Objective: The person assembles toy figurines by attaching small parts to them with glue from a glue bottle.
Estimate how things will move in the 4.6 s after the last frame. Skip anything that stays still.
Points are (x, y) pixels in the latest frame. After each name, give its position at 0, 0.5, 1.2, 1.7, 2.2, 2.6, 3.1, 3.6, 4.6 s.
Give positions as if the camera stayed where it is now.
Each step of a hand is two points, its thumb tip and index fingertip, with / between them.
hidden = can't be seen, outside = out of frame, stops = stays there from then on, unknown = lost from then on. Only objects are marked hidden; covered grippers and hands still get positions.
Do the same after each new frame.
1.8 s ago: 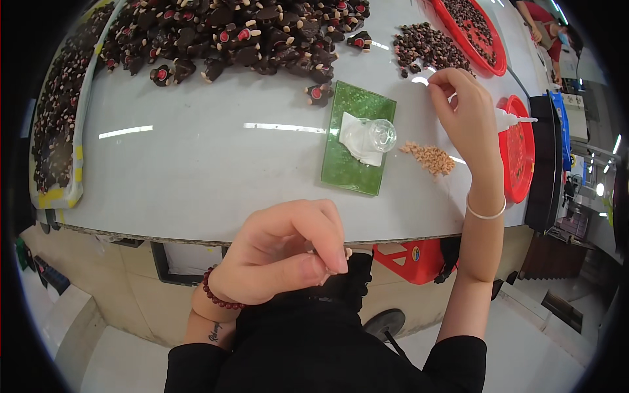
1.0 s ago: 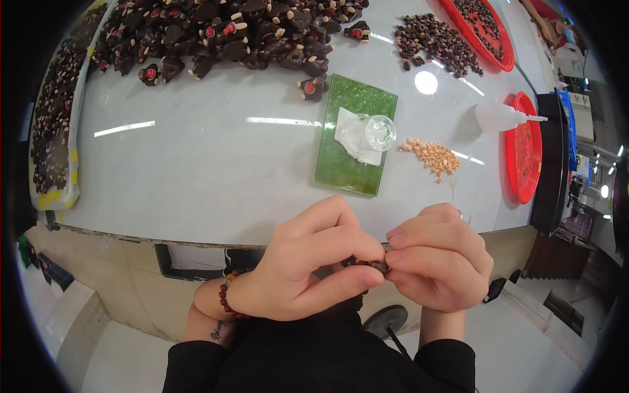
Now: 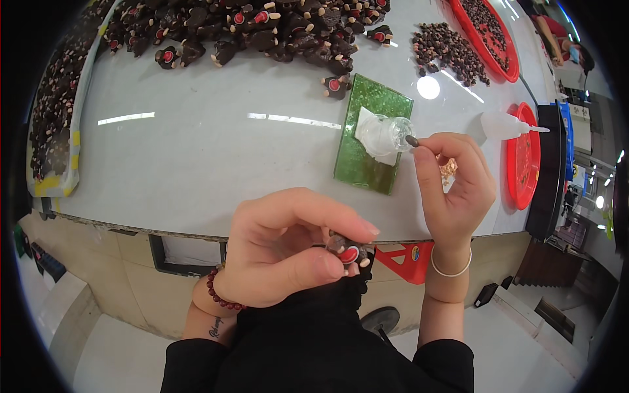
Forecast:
brown toy figurine with red badge: (348, 253) (379, 261) (382, 265) (381, 265) hidden hidden hidden hidden hidden
brown toy figurine with red badge: (167, 57) (167, 57) (167, 57) (167, 57) (167, 57) (166, 57) (117, 99) (273, 279) (372, 259)
small dark brown toy part: (412, 140) (399, 283) (389, 273) (385, 270) hidden hidden hidden hidden hidden
left hand: (333, 272)/(354, 230) (376, 288)/(387, 233) (383, 290)/(393, 242) (382, 277)/(393, 245) unknown
right hand: (424, 151)/(427, 148) (400, 254)/(410, 273) (400, 256)/(399, 268) (389, 256)/(398, 261) (423, 232)/(443, 232) (472, 203)/(483, 200) (448, 187)/(454, 181) (444, 183)/(452, 178) (419, 155)/(428, 141)

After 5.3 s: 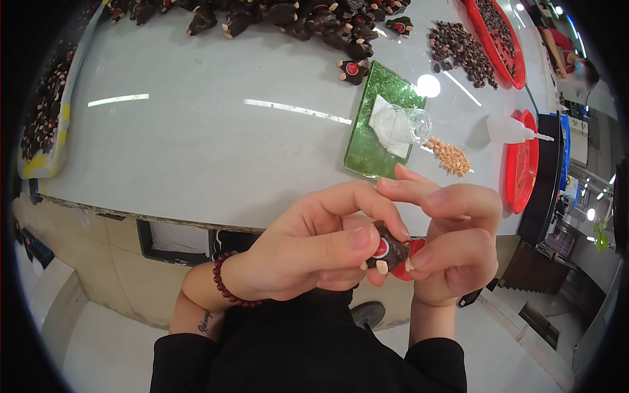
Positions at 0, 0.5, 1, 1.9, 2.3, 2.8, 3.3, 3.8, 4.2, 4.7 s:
brown toy figurine with red badge: (385, 250) (394, 254) (382, 258) (381, 265) (367, 265) (388, 251) (383, 245) (388, 262) (386, 267) (97, 63)
small dark brown toy part: hidden hidden (444, 65) hidden hidden (454, 151) (424, 132) (404, 284) (396, 270) hidden
left hand: (362, 233)/(398, 227) (379, 254)/(402, 235) (378, 258)/(393, 259) (389, 285)/(396, 268) (393, 280)/(393, 270) (395, 269)/(404, 239) (378, 274)/(388, 229) (385, 298)/(397, 236) (397, 283)/(406, 247) (93, 72)/(96, 48)
right hand: (396, 254)/(418, 255) (388, 263)/(422, 249) (459, 77)/(460, 64) (388, 266)/(396, 272) (403, 268)/(410, 268) (457, 154)/(462, 154) (434, 142)/(437, 139) (391, 265)/(418, 273) (396, 263)/(407, 270) (397, 242)/(415, 241)

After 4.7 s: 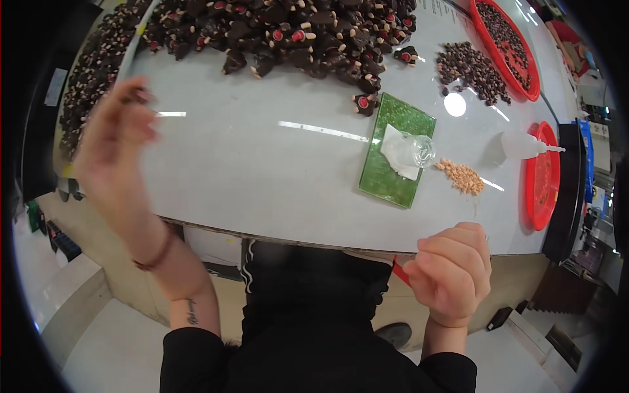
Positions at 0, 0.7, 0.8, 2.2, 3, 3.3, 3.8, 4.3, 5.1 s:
brown toy figurine with red badge: (233, 62) (206, 155) (201, 188) (354, 235) (395, 272) (392, 271) (358, 253) (388, 267) (384, 245)
small dark brown toy part: hidden hidden hidden hidden (443, 94) (443, 94) (443, 89) (446, 120) (442, 205)
tiny beige toy part: hidden hidden hidden (428, 162) (414, 272) (409, 272) hidden hidden hidden
left hand: (136, 103)/(136, 80) (187, 98)/(185, 82) (192, 186)/(199, 130) (347, 251)/(384, 228) (397, 288)/(405, 249) (391, 289)/(398, 258) (328, 240)/(365, 243) (389, 280)/(399, 267) (392, 268)/(397, 236)
right hand: (408, 258)/(420, 257) (475, 213)/(484, 209) (470, 205)/(476, 197) (442, 160)/(448, 149) (399, 275)/(422, 264) (408, 249)/(426, 259) (453, 92)/(458, 88) (404, 257)/(403, 256) (435, 215)/(443, 206)

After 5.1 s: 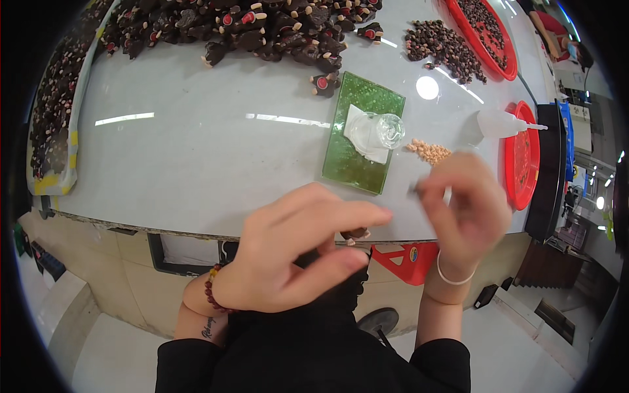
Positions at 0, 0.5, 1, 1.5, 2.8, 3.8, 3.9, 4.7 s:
brown toy figurine with red badge: (355, 234) (318, 233) (367, 258) (370, 267) hidden hidden hidden hidden
small dark brown toy part: (416, 189) (400, 138) (380, 285) (379, 269) hidden hidden hidden hidden
left hand: (366, 258)/(369, 224) (310, 245)/(333, 214) (357, 286)/(373, 233) (382, 287)/(381, 250) (105, 111)/(109, 93) (349, 265)/(368, 230) (347, 263)/(366, 226) (333, 267)/(342, 231)
right hand: (409, 199)/(417, 189) (413, 146)/(417, 142) (383, 264)/(392, 274) (383, 261)/(386, 272) (461, 192)/(469, 189) (433, 195)/(440, 187) (432, 193)/(439, 184) (425, 150)/(431, 136)

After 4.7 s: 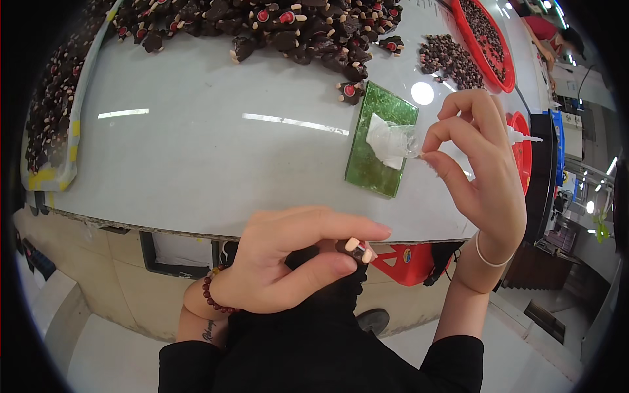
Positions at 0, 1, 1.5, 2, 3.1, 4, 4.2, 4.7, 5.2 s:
brown toy figurine with red badge: (356, 251) (375, 256) (383, 258) (355, 267) (354, 225) (365, 238) (371, 253) (378, 260) (63, 85)
small dark brown toy part: hidden hidden hidden hidden (381, 243) (434, 191) (401, 280) (384, 261) hidden
tiny beige toy part: (421, 154) (401, 260) (401, 256) hidden hidden hidden hidden hidden hidden
left hand: (361, 267)/(365, 233) (376, 282)/(372, 240) (374, 267)/(390, 248) (321, 266)/(355, 245) (367, 246)/(374, 224) (372, 275)/(371, 208) (369, 289)/(377, 230) (382, 277)/(386, 246) unknown
right hand: (436, 158)/(444, 146) (399, 258)/(408, 253) (394, 259)/(404, 249) (455, 89)/(456, 79) (406, 232)/(404, 231) (436, 186)/(447, 185) (404, 253)/(413, 270) (399, 257)/(395, 261) (431, 228)/(438, 233)

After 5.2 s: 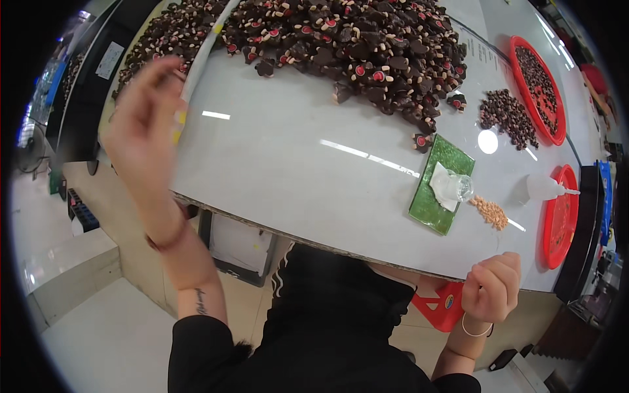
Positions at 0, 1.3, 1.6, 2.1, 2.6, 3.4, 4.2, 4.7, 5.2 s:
brown toy figurine with red badge: (264, 68) (403, 281) (419, 288) (420, 284) (421, 272) (412, 266) (425, 273) (415, 285) (407, 270)
tiny beige toy part: hidden (482, 221) hidden hidden hidden (440, 283) (440, 281) hidden hidden
left hand: (173, 84)/(171, 59) (399, 289)/(420, 287) (429, 293)/(435, 288) (437, 294)/(442, 291) (424, 286)/(439, 274) (398, 255)/(425, 256) (410, 258)/(435, 261) (405, 276)/(420, 283) (410, 275)/(423, 268)
right hand: (470, 264)/(475, 268) (490, 228)/(494, 225) (445, 290)/(456, 292) (429, 305)/(446, 294) (467, 247)/(477, 242) (433, 280)/(446, 273) (427, 278)/(448, 276) (508, 137)/(506, 127) (423, 276)/(420, 270)

